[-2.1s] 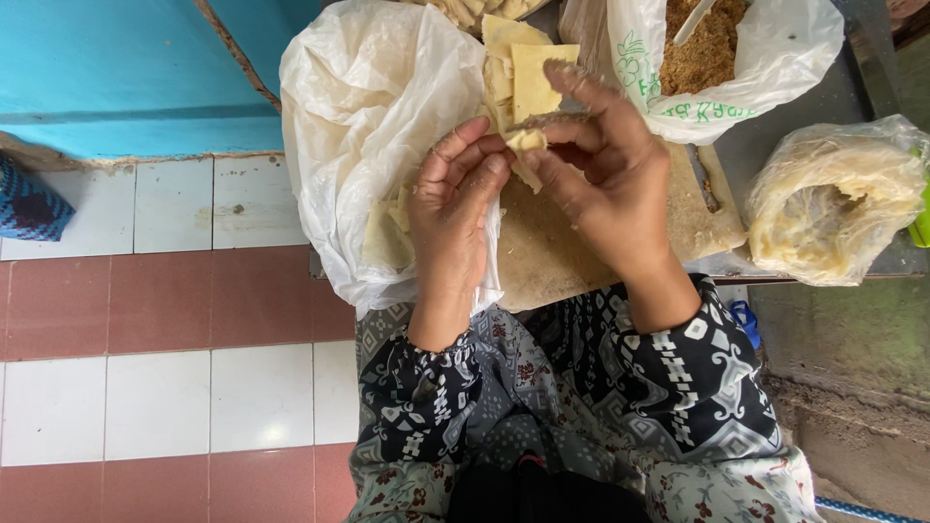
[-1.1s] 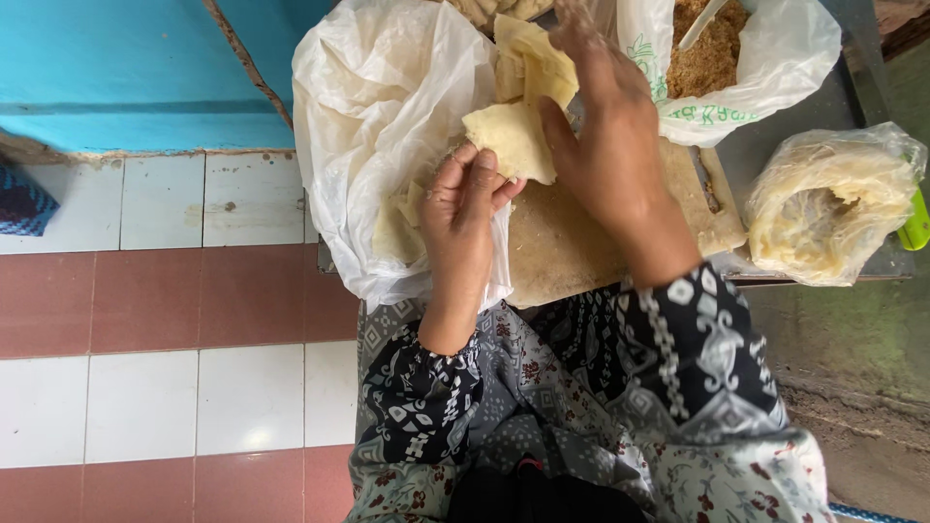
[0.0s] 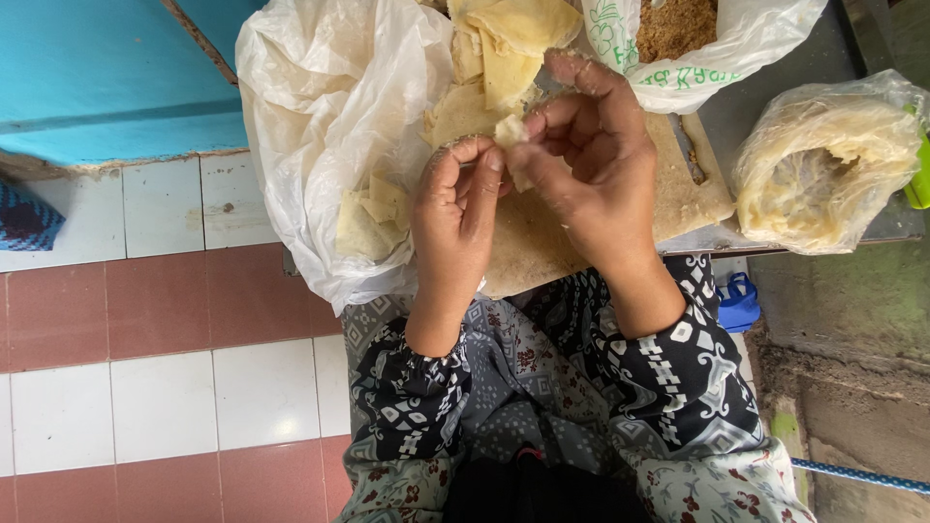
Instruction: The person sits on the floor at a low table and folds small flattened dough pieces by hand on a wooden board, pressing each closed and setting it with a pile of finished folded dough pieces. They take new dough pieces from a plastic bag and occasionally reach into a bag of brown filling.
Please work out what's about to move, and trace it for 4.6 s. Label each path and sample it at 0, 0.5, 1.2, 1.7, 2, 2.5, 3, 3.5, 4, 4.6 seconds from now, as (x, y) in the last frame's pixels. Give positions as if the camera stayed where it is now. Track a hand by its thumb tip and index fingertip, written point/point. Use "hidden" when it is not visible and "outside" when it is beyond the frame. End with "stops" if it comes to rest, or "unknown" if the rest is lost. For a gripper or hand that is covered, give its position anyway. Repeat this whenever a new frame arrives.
thin square dough wrapper: (511, 138) (593, 122) (552, 226) (604, 200) (604, 200) (604, 200) (591, 206) (594, 204) (610, 199) (611, 200)
thin square dough wrapper: hidden (455, 139) (475, 127) stops
left hand: (491, 157)/(494, 147) (389, 156)/(399, 132) (525, 218)/(508, 205) (535, 184)/(521, 155) (582, 174)/(574, 131) (540, 204)/(524, 172) (554, 206)/(540, 179) (552, 206)/(539, 203) (560, 207)/(549, 193) (563, 213)/(548, 211)
right hand: (526, 145)/(559, 69) (694, 84)/(708, 47) (568, 222)/(549, 170) (684, 213)/(685, 140) (663, 259)/(655, 203) (688, 248)/(661, 201) (643, 218)/(602, 159) (649, 212)/(611, 150) outside outside

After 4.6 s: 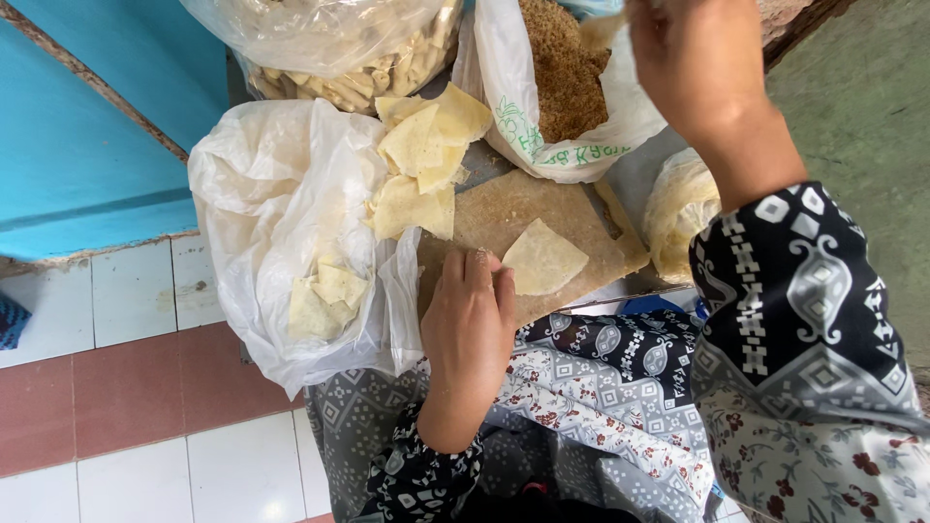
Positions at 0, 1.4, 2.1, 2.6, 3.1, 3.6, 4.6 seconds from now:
white plastic spoon: (607, 29) (584, 251) (578, 103) (566, 91) stops
left hand: (507, 270)/(494, 270) (507, 268)/(492, 237) (531, 264)/(522, 219) (529, 277)/(526, 261) (532, 274)/(529, 260) (536, 275)/(531, 253) (529, 261)/(522, 252)
right hand: (641, 11)/(640, 19) (648, 249)/(642, 247) (586, 178)/(568, 148) (569, 256)/(578, 244) (572, 248)/(582, 237) (559, 252)/(564, 228) (552, 266)/(556, 254)

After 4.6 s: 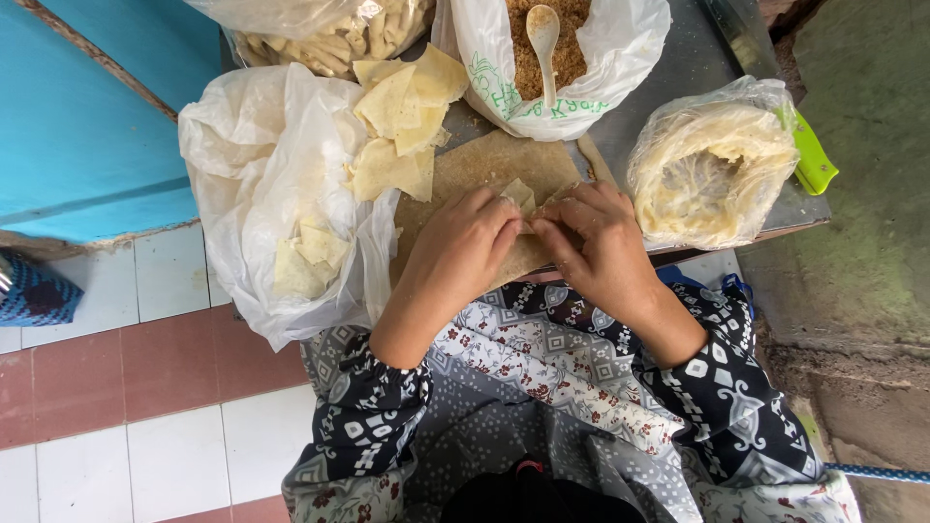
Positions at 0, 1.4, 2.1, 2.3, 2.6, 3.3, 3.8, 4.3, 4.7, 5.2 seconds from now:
thin square dough wrapper: (520, 203) (516, 199) (518, 196) (517, 190) (519, 184) (515, 174) hidden hidden hidden hidden
thin square dough wrapper: hidden hidden hidden hidden hidden hidden hidden hidden (436, 98) (497, 203)
left hand: (516, 225)/(509, 217) (504, 229)/(500, 209) (514, 252)/(494, 185) (515, 255)/(495, 175) (506, 210)/(492, 121) (326, 205)/(214, 180) (260, 202)/(150, 198) (286, 190)/(188, 172) (340, 190)/(302, 147) (507, 217)/(502, 198)
right hand: (541, 230)/(545, 219) (524, 226)/(530, 198) (521, 246)/(523, 194) (524, 247)/(524, 173) (535, 210)/(530, 125) (533, 184)/(515, 111) (441, 105)/(412, 47) (404, 22)/(402, 13) (426, 89)/(417, 75) (501, 176)/(482, 134)

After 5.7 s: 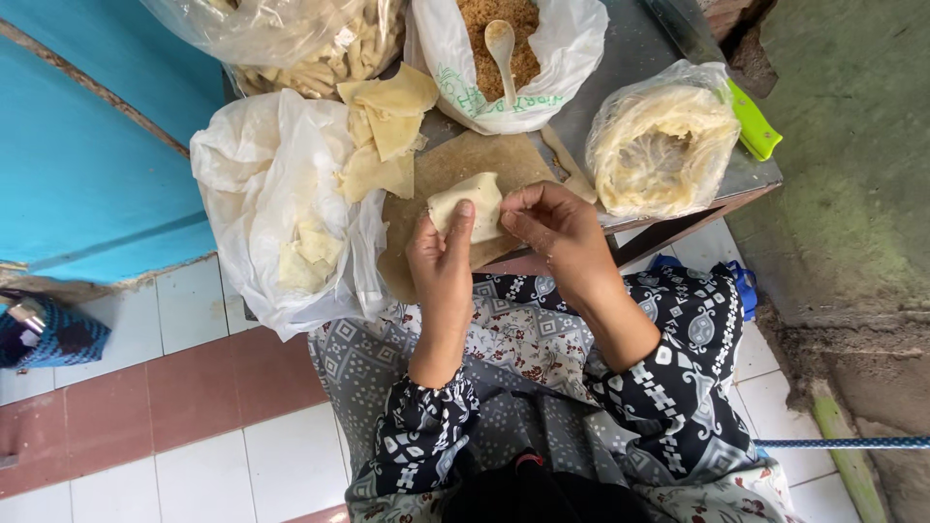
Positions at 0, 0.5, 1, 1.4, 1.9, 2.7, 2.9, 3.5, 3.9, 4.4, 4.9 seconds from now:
thin square dough wrapper: (468, 206) (448, 192) (473, 227) (478, 226) (480, 225) (478, 232) stops
white plastic spoon: (501, 54) (501, 54) (501, 54) (501, 54) (501, 54) (501, 54) (501, 54) (501, 54) (510, 50) (531, 49) (547, 41)
left hand: (465, 207)/(470, 195) (432, 190)/(429, 183) (449, 227)/(435, 249) (442, 228)/(429, 212) (433, 223)/(426, 226) (439, 236)/(432, 224) (444, 236)/(435, 222) (448, 236)/(442, 234) (447, 233)/(436, 224) (444, 238)/(433, 227) (449, 240)/(439, 241)
right hand: (509, 217)/(509, 202) (509, 194)/(501, 185) (655, 180)/(639, 162) (641, 168)/(622, 157) (658, 176)/(631, 168) (513, 227)/(478, 199) (525, 229)/(475, 197) (561, 184)/(516, 154) (531, 91)/(548, 70) (574, 30)/(574, 40) (613, 26)/(611, 36)

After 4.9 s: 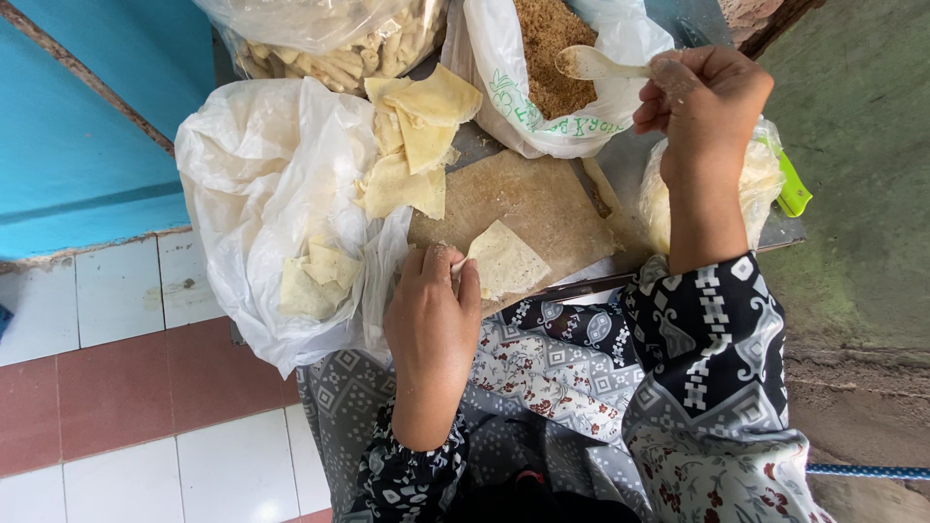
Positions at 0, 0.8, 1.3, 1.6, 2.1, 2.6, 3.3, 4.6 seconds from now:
thin square dough wrapper: (504, 260) (504, 259) (513, 256) (510, 260) (504, 258) (499, 256) (492, 259) (492, 241)
white plastic spoon: (599, 65) (530, 265) (537, 195) (541, 151) (547, 76) stops
left hand: (468, 263)/(456, 263) (467, 259)/(459, 258) (489, 265)/(487, 257) (478, 273)/(489, 257) (487, 271)/(486, 260) (490, 272)/(484, 246) (466, 288)/(484, 264) (479, 266)/(473, 251)
right hand: (663, 59)/(659, 70) (597, 286)/(601, 283) (617, 203)/(608, 178) (599, 117)/(579, 62) (538, 269)/(549, 262) (513, 263)/(522, 246) (522, 294)/(515, 275) (496, 276)/(501, 259)

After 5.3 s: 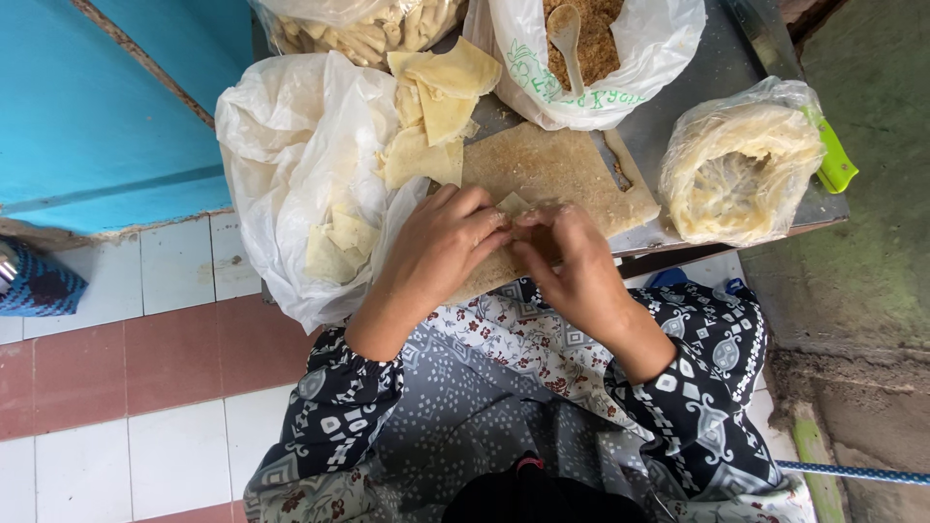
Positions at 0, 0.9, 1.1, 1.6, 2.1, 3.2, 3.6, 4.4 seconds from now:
thin square dough wrapper: (513, 212) (508, 214) (505, 212) hidden hidden (510, 204) (513, 184) hidden
left hand: (504, 238)/(496, 222) (499, 229)/(498, 210) (493, 230)/(502, 187) (490, 227)/(516, 171) (502, 254)/(501, 188) (366, 211)/(247, 153) (335, 220)/(199, 177) (315, 200)/(240, 171)
right hand: (521, 243)/(531, 217) (513, 238)/(522, 208) (513, 233)/(521, 208) (524, 235)/(524, 204) (514, 255)/(524, 193) (528, 209)/(509, 150) (552, 211)/(543, 135) outside

